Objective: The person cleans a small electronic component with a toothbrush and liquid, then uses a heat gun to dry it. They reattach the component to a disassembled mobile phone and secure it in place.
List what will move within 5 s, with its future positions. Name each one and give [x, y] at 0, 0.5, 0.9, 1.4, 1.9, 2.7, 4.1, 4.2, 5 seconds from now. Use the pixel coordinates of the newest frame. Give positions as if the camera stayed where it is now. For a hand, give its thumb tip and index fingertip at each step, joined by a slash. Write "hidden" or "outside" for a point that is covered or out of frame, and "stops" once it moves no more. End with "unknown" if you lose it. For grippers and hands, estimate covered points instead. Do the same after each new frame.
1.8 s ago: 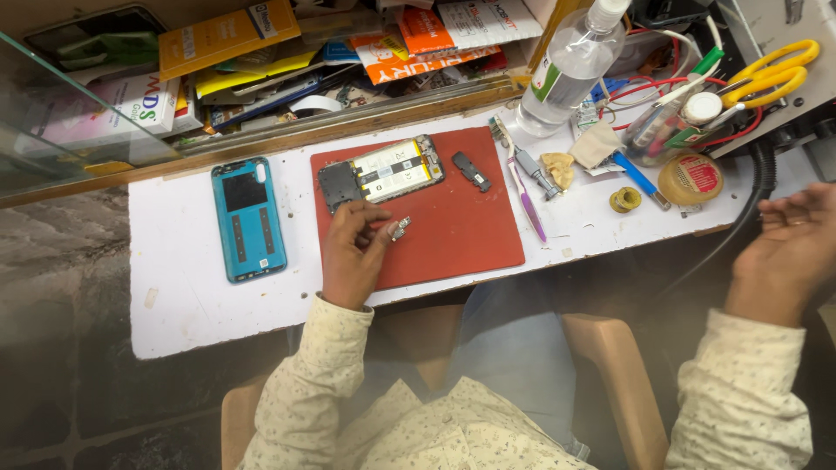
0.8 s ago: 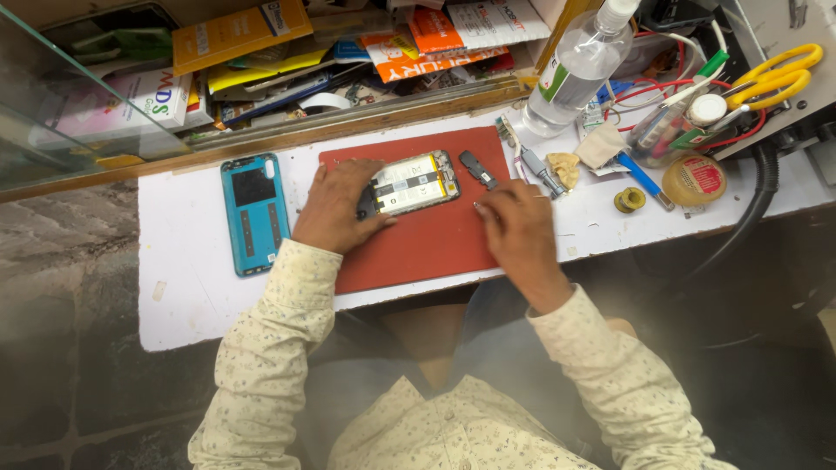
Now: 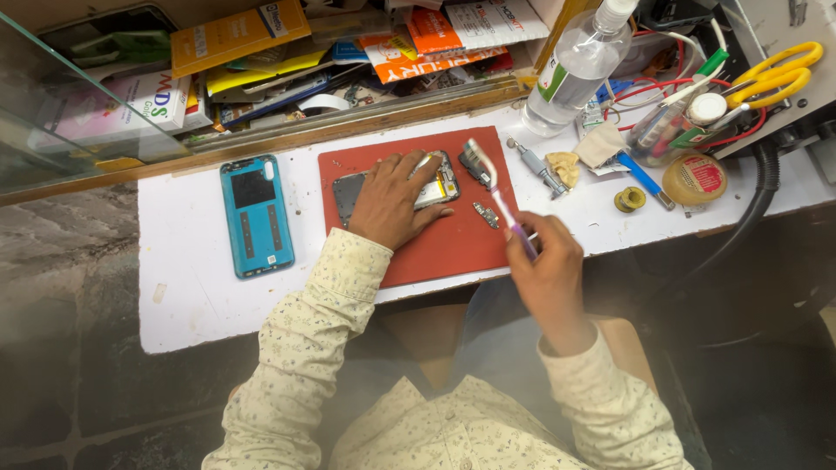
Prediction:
purple and white toothbrush: [503, 205] [478, 217] [483, 215] [471, 214] [471, 214] [471, 214] [462, 208] [467, 211] [472, 207]
left hand: [449, 214]/[436, 158] [451, 214]/[438, 163] [453, 213]/[439, 165] [445, 213]/[430, 169] [415, 165]/[403, 165] [423, 165]/[413, 169] stops
right hand: [516, 231]/[520, 217] [485, 245]/[489, 220] [489, 243]/[492, 217] [480, 241]/[478, 217] [483, 242]/[479, 218] [480, 246]/[479, 219] [475, 240]/[471, 215] [480, 247]/[475, 223] [485, 246]/[481, 215]

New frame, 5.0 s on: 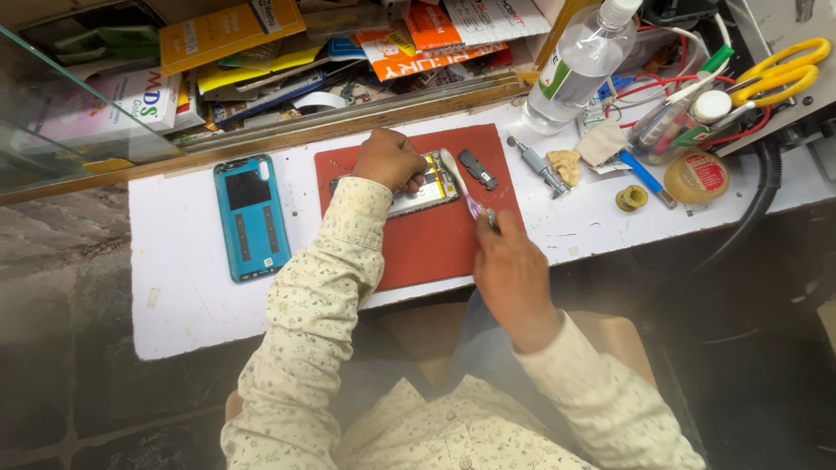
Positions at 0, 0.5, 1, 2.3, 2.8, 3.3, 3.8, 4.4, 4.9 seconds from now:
purple and white toothbrush: [473, 208] [480, 215] [545, 189] hidden hidden hidden [480, 364] [471, 209] [460, 190]
right hand: [485, 245]/[481, 215] [493, 246]/[486, 219] [542, 224]/[550, 184] outside unknown

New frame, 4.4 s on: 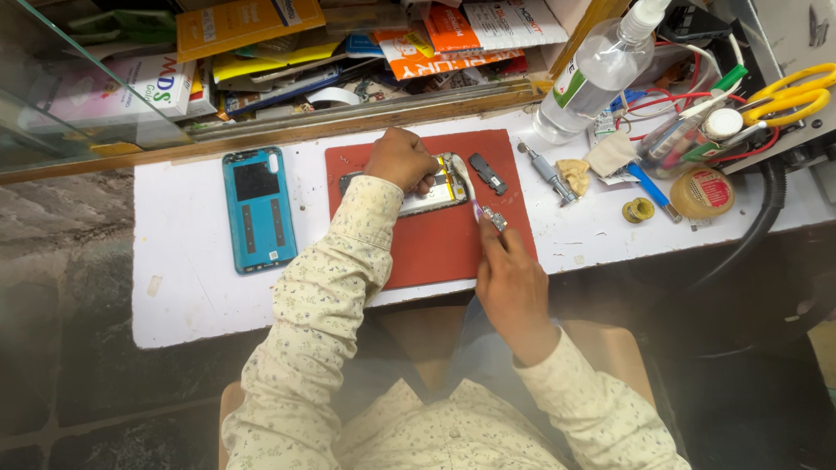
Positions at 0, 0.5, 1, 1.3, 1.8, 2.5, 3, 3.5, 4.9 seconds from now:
purple and white toothbrush: [478, 213] [468, 193] [471, 198] [478, 211] [474, 200] [483, 229] [486, 243] [488, 239] [477, 215]
right hand: [489, 257]/[484, 214] [486, 235]/[477, 197] [487, 244]/[479, 206] [490, 251]/[484, 214] [488, 244]/[481, 205] [500, 265]/[487, 227] [503, 287]/[494, 243] [498, 282]/[493, 239] [489, 255]/[479, 216]

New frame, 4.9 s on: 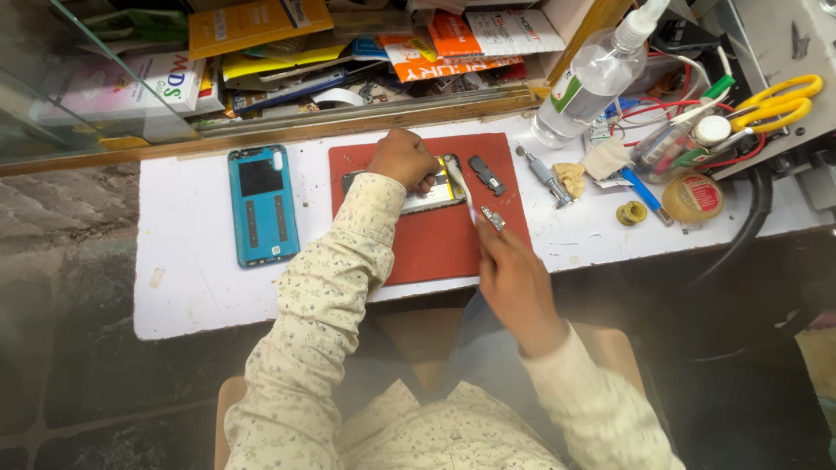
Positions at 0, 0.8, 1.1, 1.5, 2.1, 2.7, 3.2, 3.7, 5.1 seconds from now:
purple and white toothbrush: [475, 215] [476, 223] [477, 223] [477, 208] [481, 238] [473, 204] [474, 200] [472, 198] [529, 214]
right hand: [487, 254]/[478, 216] [490, 253]/[479, 218] [487, 267]/[483, 225] [488, 251]/[483, 212] [493, 276]/[485, 236] [488, 244]/[479, 206] [487, 240]/[481, 203] [487, 239]/[479, 201] [558, 256]/[547, 224]

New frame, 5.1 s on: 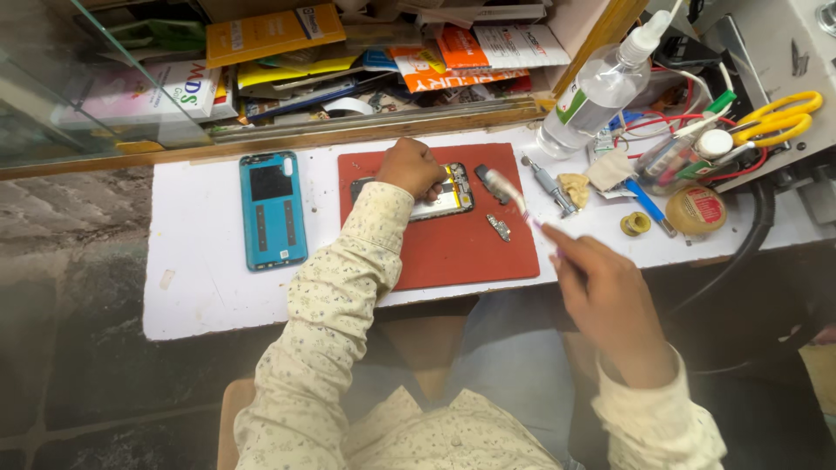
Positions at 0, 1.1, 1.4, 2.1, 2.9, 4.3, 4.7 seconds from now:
disassembled phone with exposed battery: [414, 196] [412, 195] [410, 194] [409, 194] [446, 171] [435, 173] [434, 176]
purple and white toothbrush: [534, 222] [547, 185] [547, 185] [547, 185] [547, 185] hidden hidden
small circuit board: [499, 227] [495, 226] [493, 226] [512, 229] [528, 198] [435, 104] [431, 108]
left hand: [443, 172]/[434, 176] [444, 180]/[437, 171] [447, 203]/[432, 159] [450, 215]/[431, 163] [445, 144]/[435, 115] [426, 132]/[421, 106] [416, 125]/[421, 123]
right hand: [561, 264]/[551, 233] [499, 235]/[507, 222] [502, 236]/[507, 234] [516, 237]/[520, 233] [542, 198]/[541, 187] [465, 100]/[463, 88] [456, 107]/[453, 96]

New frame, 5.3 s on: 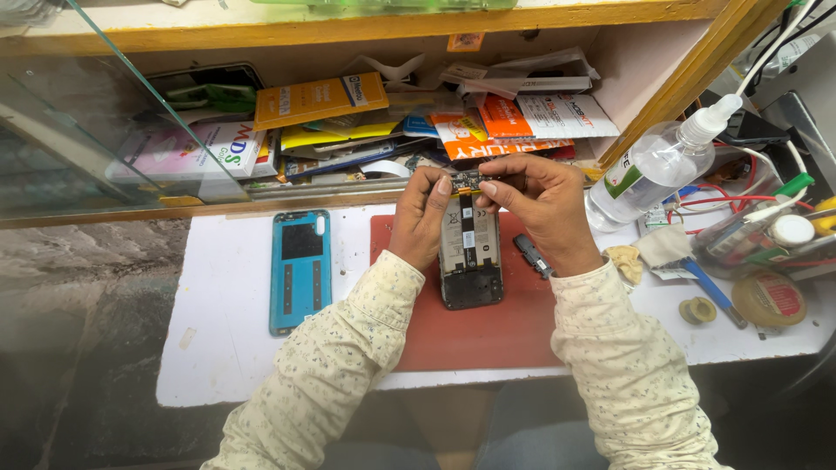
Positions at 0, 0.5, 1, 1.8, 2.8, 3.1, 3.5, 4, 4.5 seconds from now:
small circuit board: [468, 180] [489, 174] [494, 167] [512, 170] [463, 170] [456, 179] stops
left hand: [446, 182]/[454, 188] [458, 204]/[456, 180] [459, 199]/[445, 159] [462, 200]/[448, 166] [434, 184]/[448, 165] [433, 178]/[449, 170] [444, 179]/[443, 173] stops
right hand: [487, 188]/[484, 168] [521, 170]/[513, 170] [521, 166]/[515, 164] [513, 182]/[513, 161] [474, 183]/[478, 165] [468, 185]/[474, 173] [462, 188]/[470, 175] [473, 189]/[473, 174] [474, 189]/[474, 174]

